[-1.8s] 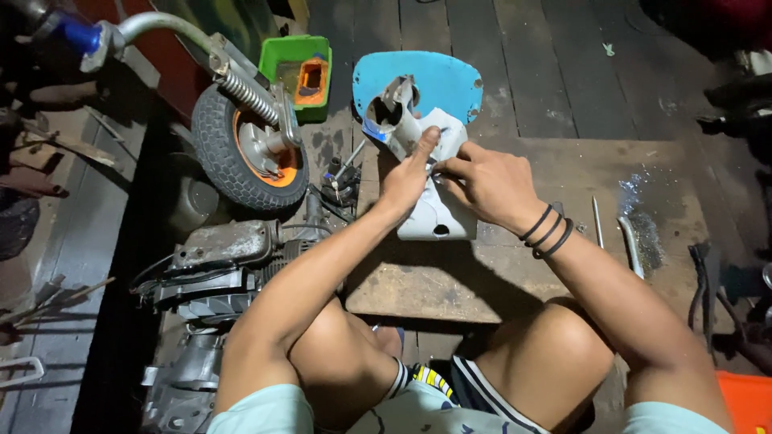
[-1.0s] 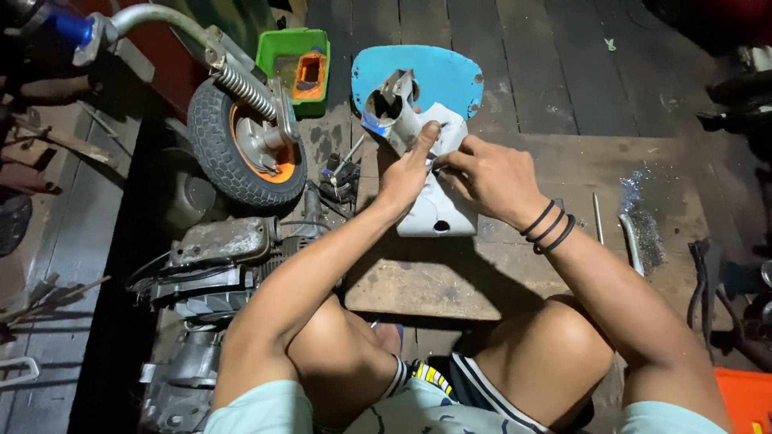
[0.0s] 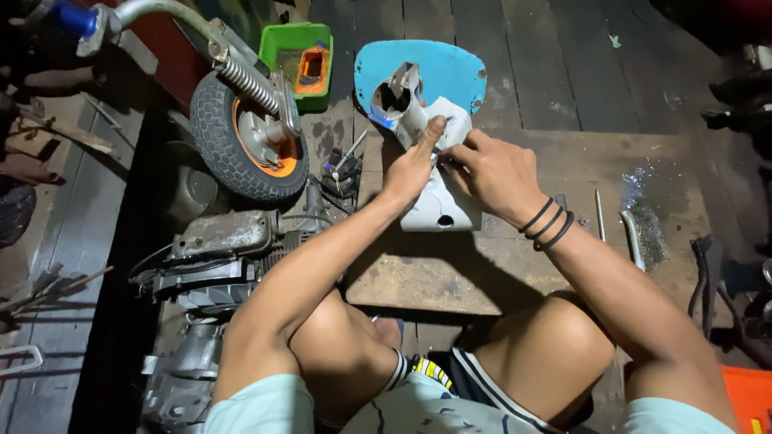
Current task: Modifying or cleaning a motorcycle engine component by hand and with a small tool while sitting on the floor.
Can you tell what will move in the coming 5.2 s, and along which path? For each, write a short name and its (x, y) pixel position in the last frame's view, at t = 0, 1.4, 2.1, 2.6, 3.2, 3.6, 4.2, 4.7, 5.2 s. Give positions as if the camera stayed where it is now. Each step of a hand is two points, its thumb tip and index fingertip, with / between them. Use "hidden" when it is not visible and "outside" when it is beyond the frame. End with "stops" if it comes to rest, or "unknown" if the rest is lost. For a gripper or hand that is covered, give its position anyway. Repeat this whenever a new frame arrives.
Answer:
left hand: (445, 114)/(439, 146) (438, 115)/(431, 153) stops
right hand: (457, 166)/(453, 157) (444, 173)/(441, 166) (445, 175)/(447, 166) (443, 173)/(443, 166) (443, 178)/(441, 166) (449, 172)/(446, 161) (446, 177)/(445, 168) (448, 175)/(447, 168) (443, 170)/(448, 164)

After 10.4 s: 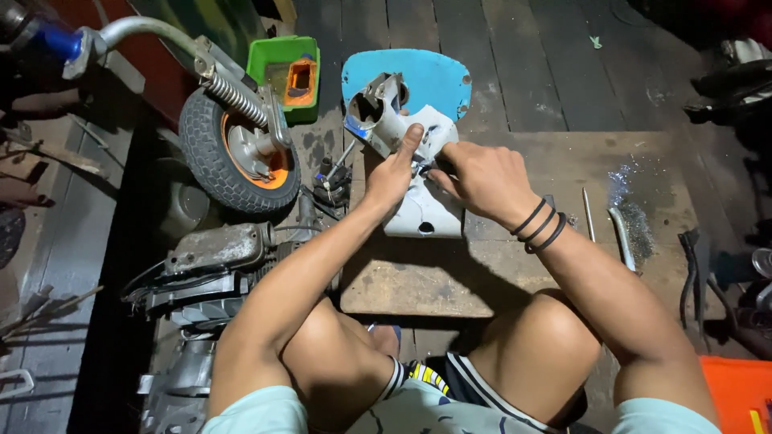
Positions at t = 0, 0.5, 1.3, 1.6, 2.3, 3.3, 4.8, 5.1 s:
right hand: (441, 173)/(451, 162) (436, 178)/(451, 172) (444, 175)/(454, 166) (438, 176)/(448, 168) (438, 177)/(449, 170) (435, 183)/(451, 178) (435, 177)/(446, 164) (436, 174)/(448, 162)

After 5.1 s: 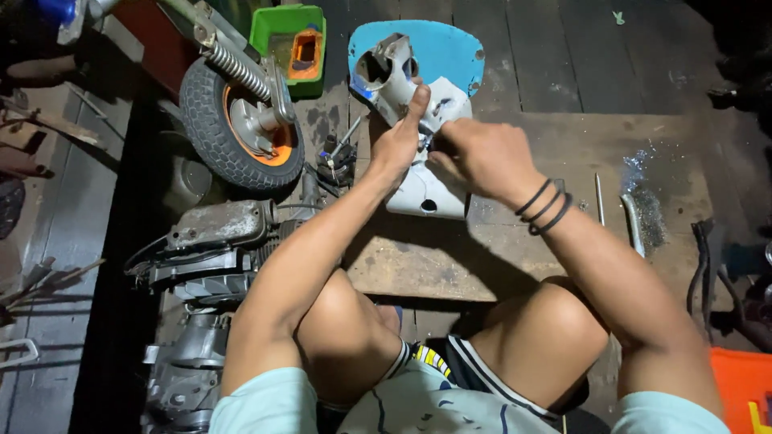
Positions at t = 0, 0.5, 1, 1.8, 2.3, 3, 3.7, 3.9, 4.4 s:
white metal scooter handlebar housing: (421, 124) (434, 136) (437, 148) (444, 153) (449, 156) (451, 156) (453, 155) (454, 152) (455, 149)
small dark hand tool: (443, 145) (494, 143) (475, 164) (486, 162) (496, 161) (494, 162) (482, 166) (474, 169) (476, 166)
left hand: (429, 86)/(421, 120) (421, 88)/(435, 91) (425, 101)/(435, 102) (466, 104)/(461, 110) (472, 111)/(466, 118) (473, 112)/(465, 122) (479, 110)/(470, 122) (474, 108)/(465, 120) (476, 98)/(465, 117)
right hand: (439, 156)/(452, 143) (478, 154)/(487, 135) (463, 172)/(467, 152) (483, 166)/(479, 154) (490, 167)/(483, 162) (485, 166)/(482, 159) (471, 171)/(485, 167) stops

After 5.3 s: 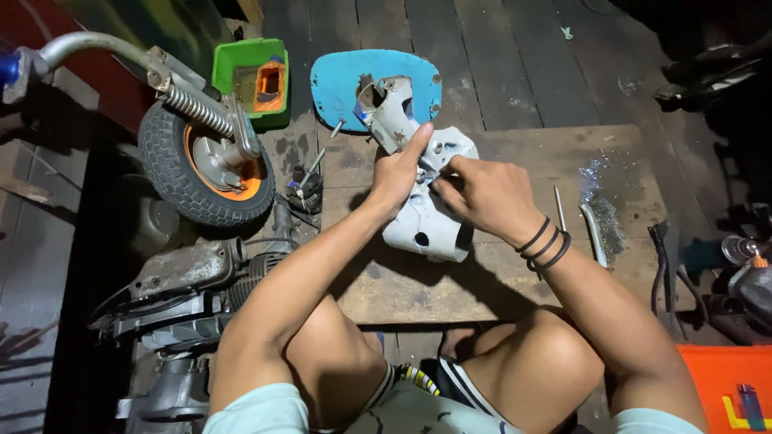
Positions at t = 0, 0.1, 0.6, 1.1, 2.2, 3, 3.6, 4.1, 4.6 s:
white metal scooter handlebar housing: (425, 169) (425, 169) (425, 171) (424, 170) (413, 150) (417, 157) (416, 146) stops
small dark hand tool: (450, 180) (449, 179) (452, 180) (451, 181) (444, 163) stops
left hand: (440, 123)/(426, 152) (439, 123)/(427, 153) (439, 124)/(428, 156) (443, 123)/(430, 154) (408, 110)/(410, 143) (426, 137)/(428, 119) (424, 129)/(419, 141) (421, 125)/(416, 136) (419, 142)/(412, 144)
right hand: (444, 184)/(452, 177) (440, 187)/(451, 178) (443, 186)/(458, 180) (446, 187)/(458, 182) (439, 170)/(452, 159) (435, 169)/(444, 168) stops

